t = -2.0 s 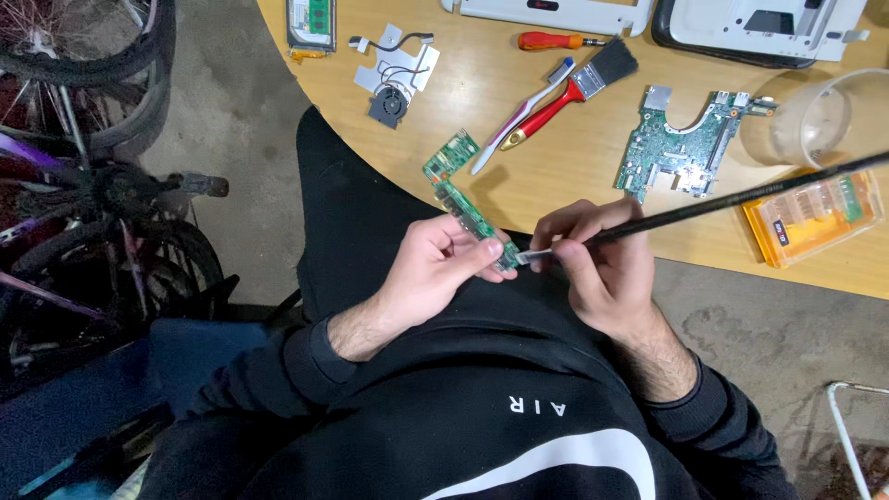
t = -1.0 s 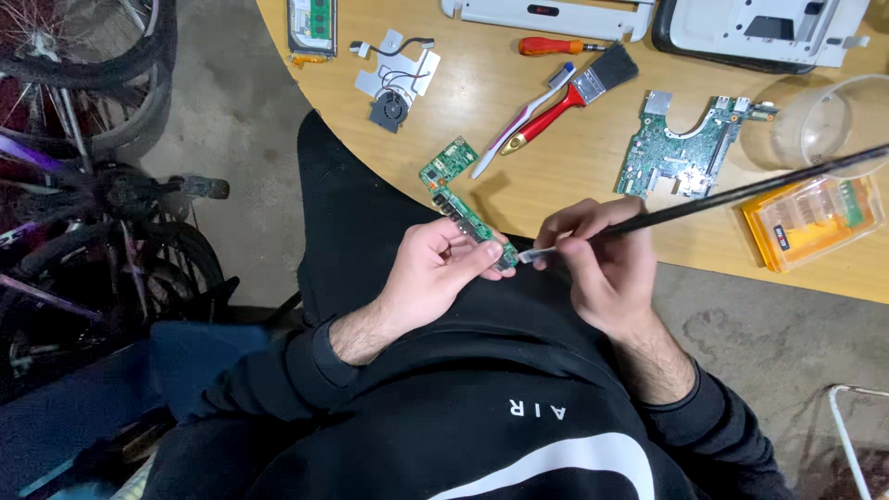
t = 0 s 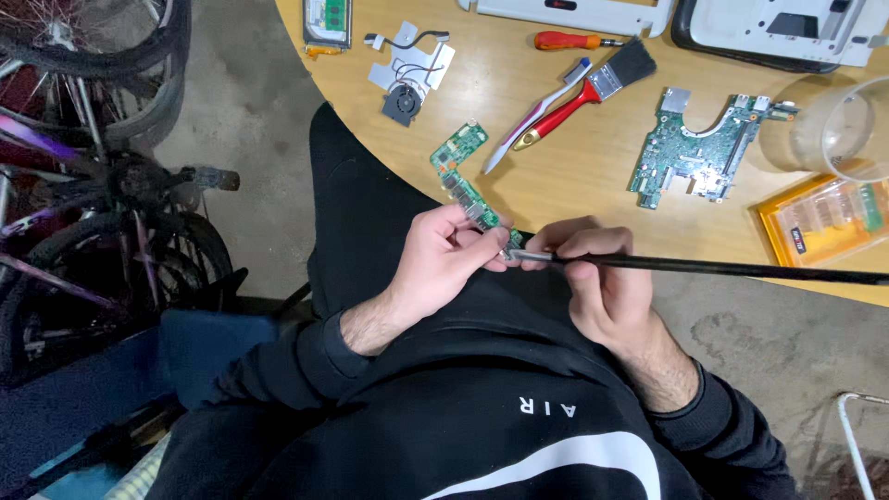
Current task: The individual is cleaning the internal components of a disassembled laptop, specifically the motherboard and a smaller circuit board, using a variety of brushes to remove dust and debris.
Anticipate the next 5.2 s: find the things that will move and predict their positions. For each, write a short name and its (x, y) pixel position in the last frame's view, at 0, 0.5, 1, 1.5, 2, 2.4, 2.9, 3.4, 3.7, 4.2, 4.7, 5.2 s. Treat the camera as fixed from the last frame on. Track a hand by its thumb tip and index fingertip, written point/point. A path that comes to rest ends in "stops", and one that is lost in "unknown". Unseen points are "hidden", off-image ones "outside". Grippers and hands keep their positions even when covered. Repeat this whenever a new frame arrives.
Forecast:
small L-shaped green circuit board: (465, 194) (466, 198) (461, 196) (471, 205) (469, 186) (468, 191) (472, 199) (471, 199) (471, 197) (470, 196) (471, 196) (533, 231)
long thin black paintbrush: (708, 268) (666, 287) (696, 237) (711, 275) (722, 232) (704, 260) (705, 249) (703, 261) (704, 250) (667, 300) (663, 268) (682, 159)
left hand: (507, 235)/(511, 226) (506, 238)/(508, 230) (497, 234)/(504, 223) (509, 247)/(516, 234) (499, 227)/(511, 215) (503, 233)/(511, 218) (507, 240)/(514, 226) (506, 239)/(513, 225) (506, 236)/(512, 224) (501, 237)/(504, 225) (505, 237)/(508, 223) (510, 269)/(508, 266)
right hand: (576, 268)/(561, 254) (530, 271)/(530, 260) (562, 260)/(548, 255) (573, 267)/(561, 254) (607, 235)/(596, 236) (565, 242)/(569, 236) (576, 252)/(564, 246) (579, 259)/(564, 255) (580, 262)/(565, 259) (536, 273)/(537, 262) (537, 262)/(538, 257) (557, 206)/(612, 220)

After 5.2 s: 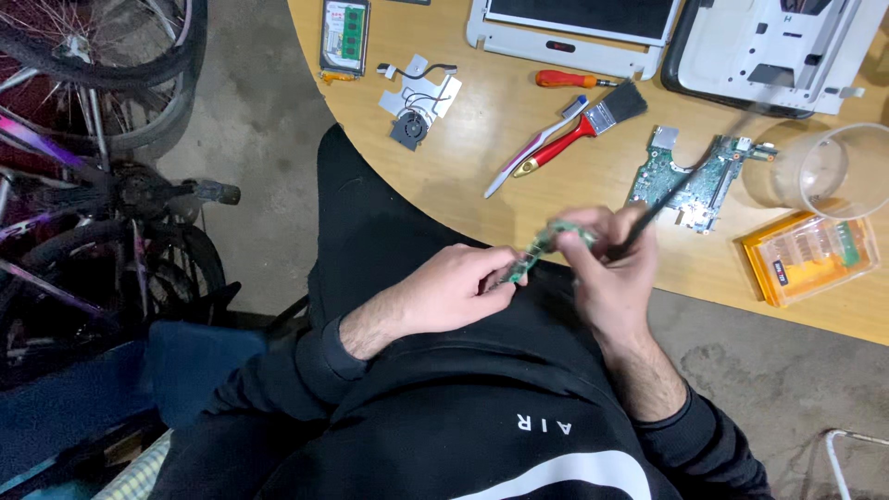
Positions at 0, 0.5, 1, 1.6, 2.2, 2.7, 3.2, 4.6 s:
small L-shaped green circuit board: (535, 251) (530, 246) (499, 240) (491, 278) (494, 282) (492, 279) (473, 263) (435, 242)
long thin black paintbrush: (674, 190) (730, 226) (611, 204) (681, 307) (700, 301) (694, 285) (694, 210) (476, 193)
white and purple toothbrush: (535, 143) (535, 143) (535, 143) (535, 143) (535, 143) (535, 143) (535, 143) (515, 140)
left hand: (512, 287)/(509, 285) (494, 253)/(495, 231) (473, 207)/(485, 192) (509, 239)/(520, 217) (514, 248)/(530, 233) (497, 232)/(523, 234) (475, 214)/(496, 216) (439, 191)/(466, 186)
right hand: (558, 229)/(609, 244) (579, 253)/(636, 266) (525, 282)/(579, 276) (560, 256)/(581, 259) (581, 229)/(600, 231) (563, 249)/(588, 254) (589, 217)/(619, 193) (495, 165)/(489, 158)

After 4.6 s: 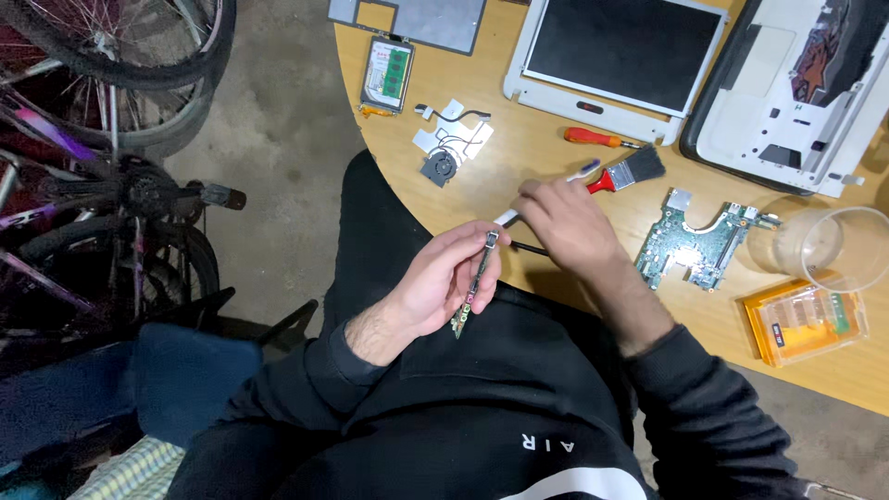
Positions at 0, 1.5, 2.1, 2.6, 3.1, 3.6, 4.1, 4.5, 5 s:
small L-shaped green circuit board: (474, 286) (511, 316) (515, 316) (517, 318) (532, 329) (529, 330) (528, 324) (533, 326) (536, 334)
white and purple toothbrush: (549, 192) (557, 284) (550, 288) (563, 285) stops
left hand: (482, 238)/(507, 235) (519, 267)/(522, 263) (522, 262)/(528, 247) (526, 270)/(534, 249) (538, 278)/(543, 260) (539, 277)/(544, 263) (540, 275)/(550, 257) (541, 277)/(548, 260) (548, 288)/(553, 269)
right hand: (526, 211)/(520, 204) (562, 295)/(552, 269) (551, 294)/(547, 273) (564, 297)/(566, 279) (553, 285)/(558, 272) (550, 296)/(552, 282) (556, 288)/(565, 277) (550, 285)/(559, 278) (556, 286)/(567, 280)

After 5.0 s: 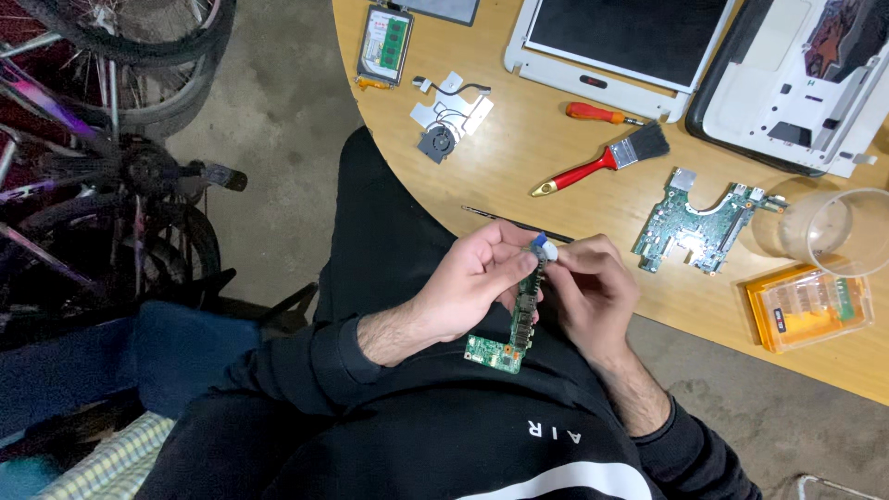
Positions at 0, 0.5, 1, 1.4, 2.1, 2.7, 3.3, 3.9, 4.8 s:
small L-shaped green circuit board: (525, 310) (524, 309) (522, 306) (514, 303) (520, 310) (510, 300) (471, 315) (466, 318) (500, 280)
white and purple toothbrush: (551, 260) (574, 280) (554, 264) (557, 283) (551, 263) (580, 267) (590, 263) (589, 258) (600, 241)
left hand: (538, 262)/(544, 244) (535, 264)/(542, 240) (533, 259)/(542, 238) (527, 256)/(538, 234) (532, 259)/(541, 247) (529, 259)/(542, 238) (506, 296)/(528, 275) (500, 301)/(515, 286) (505, 292)/(515, 274)
right hand: (548, 264)/(559, 258) (586, 264)/(580, 269) (548, 269)/(560, 261) (559, 284)/(557, 274) (546, 267)/(557, 260) (583, 267)/(581, 262) (565, 260)/(549, 274) (567, 264)/(552, 272) (557, 266)/(547, 270)

